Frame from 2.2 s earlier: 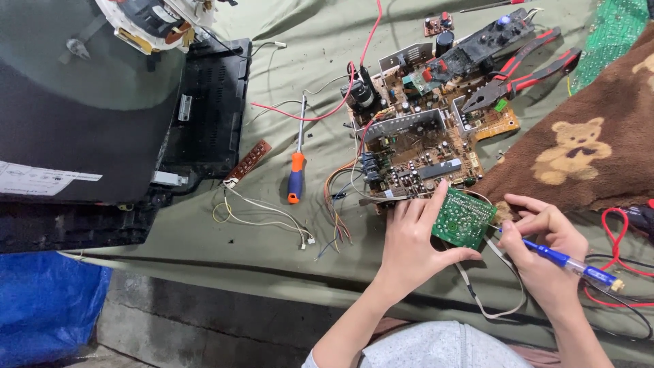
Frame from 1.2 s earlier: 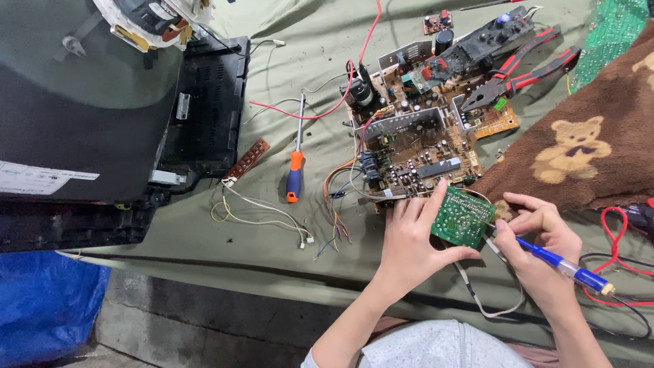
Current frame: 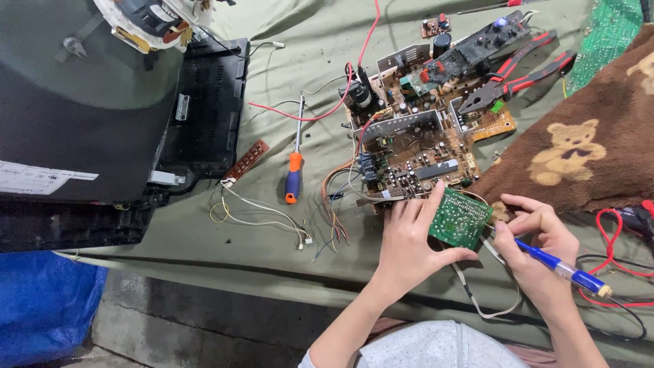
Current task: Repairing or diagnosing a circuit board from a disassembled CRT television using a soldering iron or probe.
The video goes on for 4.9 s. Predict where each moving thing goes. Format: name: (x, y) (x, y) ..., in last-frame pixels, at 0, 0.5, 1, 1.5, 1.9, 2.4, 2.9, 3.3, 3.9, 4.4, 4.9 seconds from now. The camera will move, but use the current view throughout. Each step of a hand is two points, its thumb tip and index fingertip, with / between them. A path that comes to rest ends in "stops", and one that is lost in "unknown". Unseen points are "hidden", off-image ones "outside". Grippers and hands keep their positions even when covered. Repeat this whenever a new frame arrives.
right hand: (500, 222)/(513, 239) (499, 222)/(512, 239) (499, 222)/(512, 239) (498, 222)/(511, 239) (501, 223)/(512, 239) (500, 222)/(514, 238) (499, 231)/(511, 246) (496, 235)/(505, 243) (499, 232)/(513, 243) (499, 237)/(510, 243) (499, 240)/(506, 247)

